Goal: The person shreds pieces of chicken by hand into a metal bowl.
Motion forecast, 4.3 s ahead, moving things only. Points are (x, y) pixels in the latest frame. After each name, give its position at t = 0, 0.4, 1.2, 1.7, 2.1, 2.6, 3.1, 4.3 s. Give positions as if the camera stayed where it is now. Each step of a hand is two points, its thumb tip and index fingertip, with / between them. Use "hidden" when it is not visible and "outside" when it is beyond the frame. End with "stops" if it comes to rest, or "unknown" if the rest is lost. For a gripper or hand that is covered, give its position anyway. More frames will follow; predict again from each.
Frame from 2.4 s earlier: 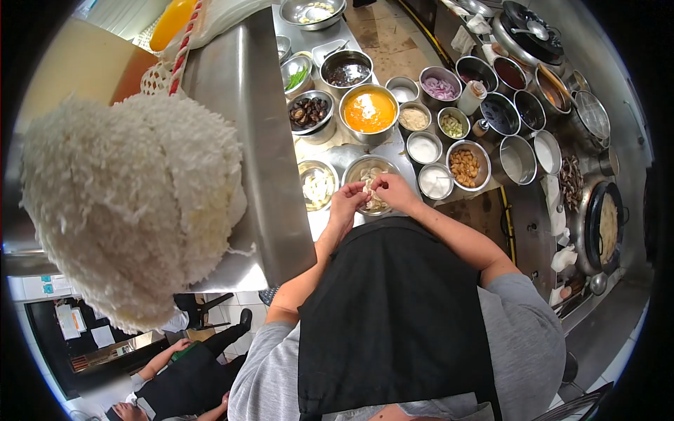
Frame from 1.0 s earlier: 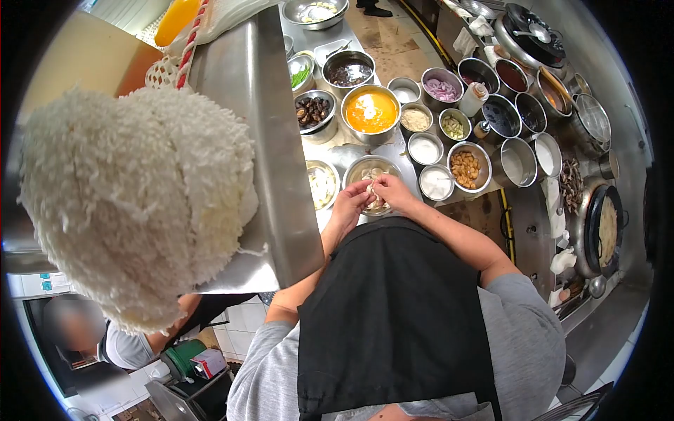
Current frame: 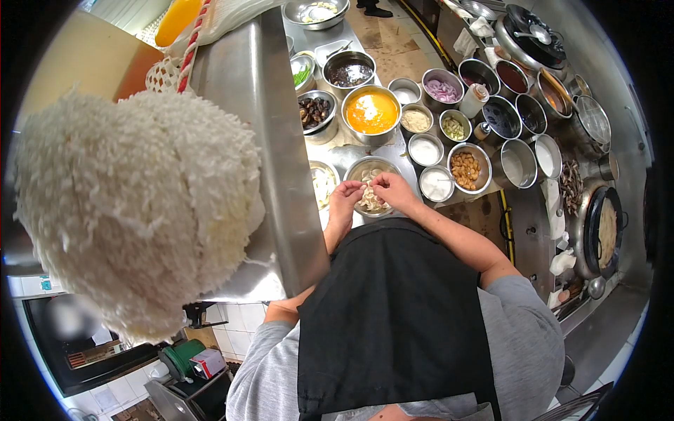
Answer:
left hand: (362, 191)/(362, 184) (366, 192)/(365, 186) (368, 193)/(366, 186) (364, 191)/(366, 185) (368, 191)/(370, 185) (361, 190)/(361, 185) (362, 192)/(362, 187) (333, 196)/(332, 189)
right hand: (373, 188)/(373, 187) (371, 189)/(372, 190) (374, 188)/(373, 190) (373, 188)/(373, 190) (373, 188)/(373, 187) (375, 190)/(375, 189) (373, 193)/(373, 191) (384, 182)/(385, 180)

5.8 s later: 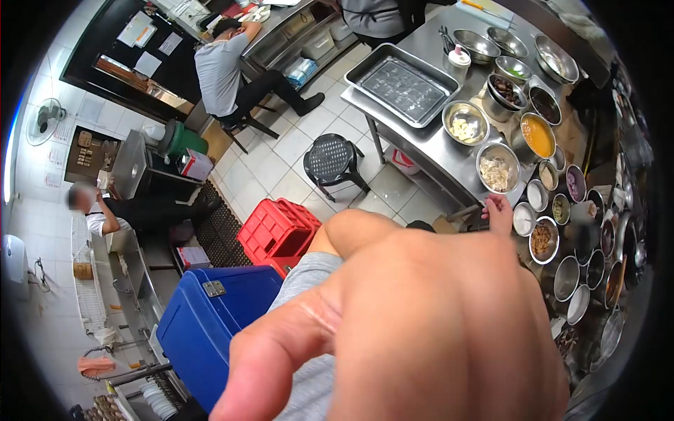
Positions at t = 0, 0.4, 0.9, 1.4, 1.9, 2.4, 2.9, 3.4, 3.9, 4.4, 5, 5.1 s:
left hand: (331, 360)/(359, 359) (222, 329)/(252, 334) (291, 313)/(291, 309) unknown
right hand: (488, 199)/(488, 195) (483, 204)/(483, 201) (503, 204)/(504, 201) (513, 173)/(514, 166) (500, 171)/(498, 162) (509, 173)/(509, 167) (506, 173)/(508, 165) (499, 170)/(500, 167) (500, 167)/(504, 172) (501, 168)/(501, 173) (503, 168)/(502, 167) (503, 166)/(502, 165)

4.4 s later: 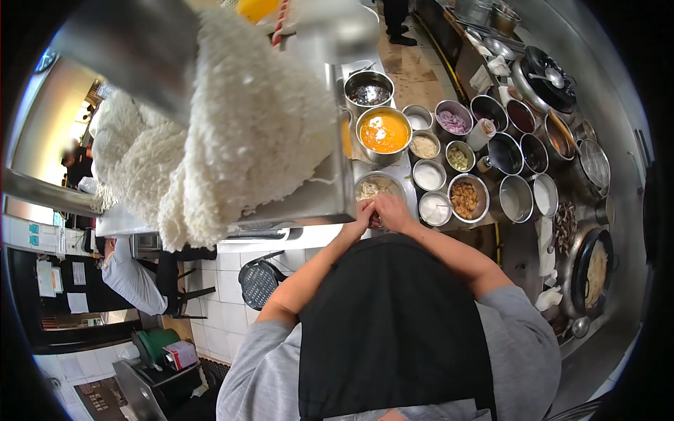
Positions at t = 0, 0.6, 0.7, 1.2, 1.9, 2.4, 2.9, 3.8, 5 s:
left hand: (375, 203)/(381, 206) (367, 202)/(369, 196) (365, 201)/(367, 194) (368, 204)/(370, 199) stops

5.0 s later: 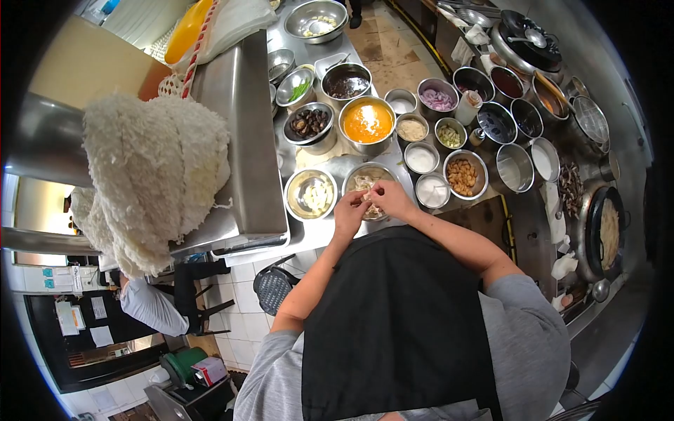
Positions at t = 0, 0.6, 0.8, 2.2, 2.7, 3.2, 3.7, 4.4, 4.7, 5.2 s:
small pale food piece: (366, 197) (357, 193) (360, 195) (355, 193) (359, 192) (362, 193) (363, 192) (360, 197) (361, 195) (323, 192)
left hand: (368, 202)/(365, 191) (356, 197)/(355, 187) (360, 199)/(358, 190) (353, 195)/(355, 188) (358, 195)/(360, 189) (364, 199)/(361, 189) (364, 198)/(364, 188) (360, 201)/(360, 194) (360, 197)/(360, 190) (325, 195)/(323, 189)

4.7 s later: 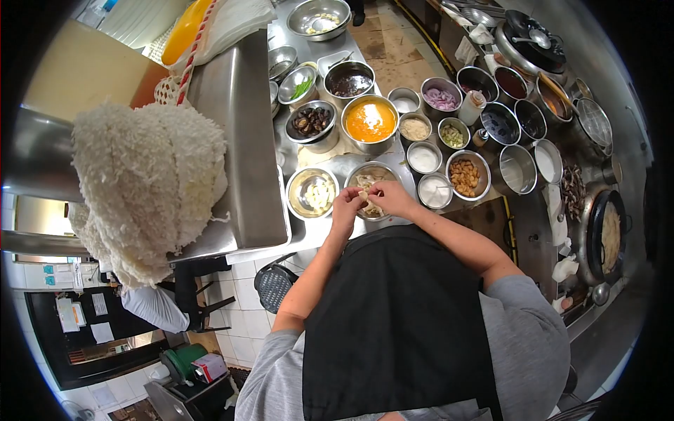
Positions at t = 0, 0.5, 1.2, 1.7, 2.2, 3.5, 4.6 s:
small pale food piece: (363, 195) (325, 192) hidden hidden hidden hidden hidden
left hand: (363, 197)/(362, 190) (327, 194)/(325, 188) (359, 198)/(359, 191) (366, 195)/(367, 189) (367, 199)/(369, 192) (352, 193)/(354, 185) (365, 194)/(367, 189)
right hand: (372, 197)/(371, 194) (380, 186)/(378, 185) (367, 194)/(368, 187) (371, 195)/(370, 196) (372, 196)/(372, 199) (372, 194)/(373, 197) (370, 189)/(372, 191)

